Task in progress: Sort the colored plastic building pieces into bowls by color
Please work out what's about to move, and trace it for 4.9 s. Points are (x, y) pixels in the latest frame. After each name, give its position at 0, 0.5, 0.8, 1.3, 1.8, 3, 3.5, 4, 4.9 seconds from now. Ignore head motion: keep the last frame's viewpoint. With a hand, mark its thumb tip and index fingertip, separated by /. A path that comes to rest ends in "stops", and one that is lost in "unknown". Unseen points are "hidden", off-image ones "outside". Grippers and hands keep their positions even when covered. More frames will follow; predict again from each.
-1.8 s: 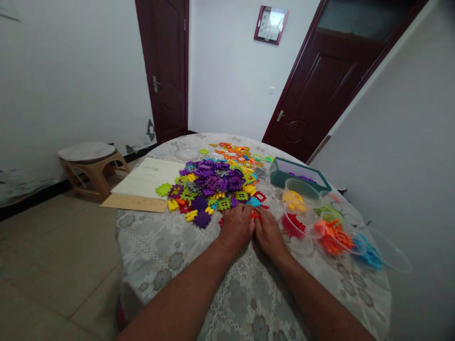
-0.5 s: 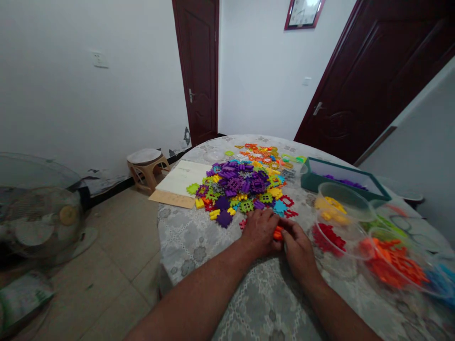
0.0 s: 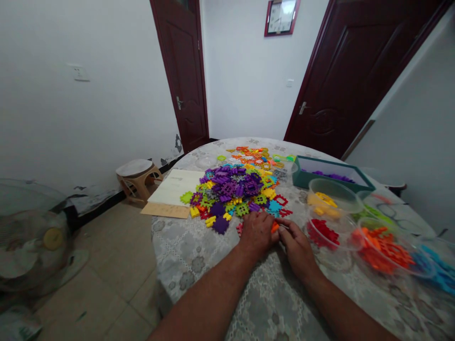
orange ridged block: (275, 227) (276, 231) hidden hidden hidden (272, 221) (265, 206) (261, 206) (253, 197)
orange ridged block: hidden hidden hidden hidden hidden hidden hidden (265, 219) (257, 210)
yellow flat gear piece: hidden hidden hidden hidden hidden hidden hidden (257, 224) (249, 215)
left hand: (281, 232)/(273, 224) (278, 236)/(274, 224) (278, 235)/(275, 225) (276, 230)/(276, 222) (272, 228)/(278, 220) (272, 224)/(277, 216) (270, 211)/(267, 203) (265, 208)/(262, 205) (259, 202)/(256, 198)
right hand: (279, 228)/(275, 220) (278, 228)/(276, 222) (280, 228)/(277, 223) (280, 228)/(276, 223) (280, 230)/(274, 224) (278, 228)/(274, 218) (283, 228)/(278, 218) (283, 223)/(281, 213) (289, 219)/(290, 207)

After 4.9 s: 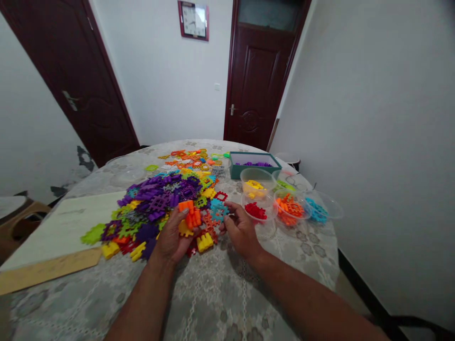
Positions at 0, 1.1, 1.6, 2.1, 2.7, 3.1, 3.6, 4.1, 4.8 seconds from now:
light blue gear piece: (218, 210) (329, 191) hidden hidden hidden hidden hidden hidden hidden
orange ridged block: (186, 207) (203, 210) (202, 209) (207, 215) (214, 223) (230, 206) (256, 191) hidden hidden
orange ridged block: (193, 220) (207, 226) (206, 226) (209, 233) (213, 242) (212, 231) (209, 223) (214, 226) (280, 192)
yellow flat gear piece: (184, 228) (197, 232) (196, 232) (198, 238) (201, 246) (200, 237) (199, 235) (202, 237) (205, 234)
left hand: (192, 210)/(190, 207) (208, 213)/(207, 211) (207, 213)/(207, 213) unknown
right hand: (225, 217)/(224, 204) (337, 196)/(332, 185) (330, 204)/(320, 195) (322, 207)/(321, 199) (219, 227)/(211, 215) (234, 214)/(234, 200) (262, 199)/(261, 185) (251, 209)/(246, 194) (276, 197)/(277, 181)

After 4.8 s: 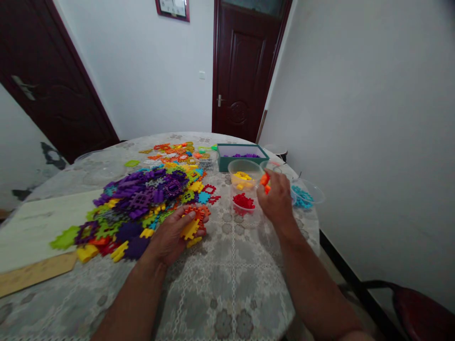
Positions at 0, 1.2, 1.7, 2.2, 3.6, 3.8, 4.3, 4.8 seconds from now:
orange ridged block: (266, 182) (269, 192) hidden hidden hidden hidden hidden hidden
left hand: (200, 214)/(200, 210) (198, 213)/(199, 210) (199, 214)/(198, 209) (201, 215)/(200, 208) (203, 217)/(201, 210) (203, 217)/(202, 210) (182, 204)/(199, 208) (191, 207)/(203, 208)
right hand: (262, 187)/(262, 171) (265, 191)/(266, 192) (269, 185)/(269, 185) (281, 184)/(281, 184) (285, 181)/(282, 181) (283, 181)/(279, 180) (269, 182)/(263, 179) (207, 218)/(201, 215)

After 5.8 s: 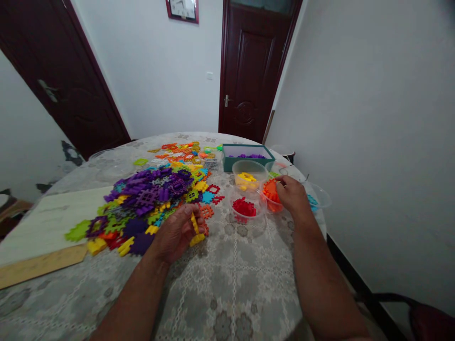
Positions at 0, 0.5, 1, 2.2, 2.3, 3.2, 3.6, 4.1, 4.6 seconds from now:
yellow flat gear piece: (194, 224) (197, 218) (206, 222) (253, 178) stops
dark purple flat gear piece: (142, 244) (142, 244) (142, 244) (142, 244) (139, 247) (168, 233) (179, 226) hidden hidden
yellow ridged block: (197, 240) (197, 240) (197, 240) (197, 240) (197, 240) (189, 245) (193, 243) (189, 245) (192, 250)
left hand: (195, 209)/(199, 211) (193, 204)/(196, 207) (203, 217)/(207, 209) (195, 226)/(194, 211) (194, 243)/(183, 216) (189, 256)/(162, 229) (201, 251)/(181, 224) (196, 242)/(185, 225) (188, 242)/(182, 227)
right hand: (280, 184)/(274, 180) (274, 182)/(269, 177) (212, 224)/(206, 219) (212, 228)/(201, 215) (214, 228)/(205, 213) (206, 235)/(197, 225) (208, 235)/(195, 226) (202, 235)/(193, 222) (203, 226)/(198, 217)

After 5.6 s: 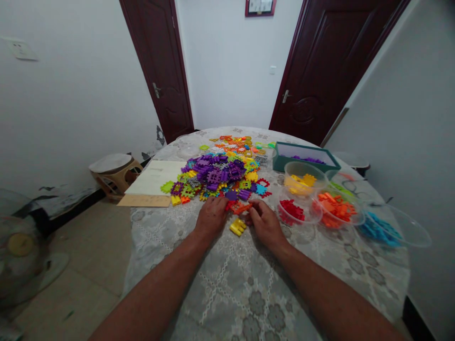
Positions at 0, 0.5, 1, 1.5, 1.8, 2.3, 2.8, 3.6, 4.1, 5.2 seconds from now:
red square frame piece: hidden (245, 213) (247, 215) (253, 216) (279, 199) (301, 203) hidden hidden hidden hidden
orange square frame piece: (240, 207) (240, 207) (240, 207) (240, 207) (240, 207) (240, 207) (240, 207) (297, 185) hidden hidden
red round gear piece: hidden (220, 200) (233, 199) (219, 193) (226, 199) (229, 200) (229, 199) (235, 208) (238, 211) (291, 202)
yellow ridged block: hidden hidden (232, 218) (221, 211) (225, 217) (226, 216) (225, 218) (231, 225) (230, 229) (228, 225)
left hand: (229, 208)/(229, 205) (224, 200)/(223, 200) (244, 201)/(241, 204) (229, 194)/(224, 197) (235, 199)/(232, 203) (237, 200)/(233, 204) (237, 200)/(234, 203) (244, 208)/(242, 212) (246, 211)/(243, 216) (235, 196)/(243, 201)

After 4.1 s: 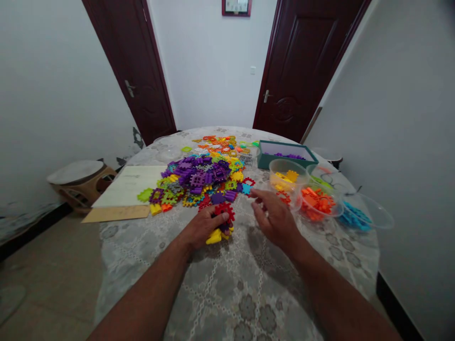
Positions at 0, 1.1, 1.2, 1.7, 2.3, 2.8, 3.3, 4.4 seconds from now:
red round gear piece: (224, 214) (275, 200) (280, 199) (280, 199) hidden hidden hidden hidden
dark purple flat gear piece: hidden (221, 219) (222, 221) (223, 222) (254, 186) hidden hidden hidden
yellow ridged block: (225, 230) (225, 230) (225, 230) (225, 230) (225, 230) (225, 230) (223, 230) (295, 155)
yellow ridged block: (214, 237) (214, 233) (214, 234) (215, 238) (212, 227) (212, 223) (213, 228) (225, 228)
left hand: (232, 215)/(229, 219) (219, 200)/(229, 204) (220, 201)/(230, 204) (223, 208)/(233, 205) (217, 200)/(224, 205) (216, 199)/(222, 204) (218, 201)/(226, 205) (232, 236)/(229, 220)
right hand: (255, 205)/(249, 191) (258, 205)/(250, 194) (239, 220)/(229, 208) (229, 228)/(222, 224) (266, 184)/(259, 183) (245, 201)/(238, 193) (216, 238)/(213, 218) (296, 159)/(298, 150)

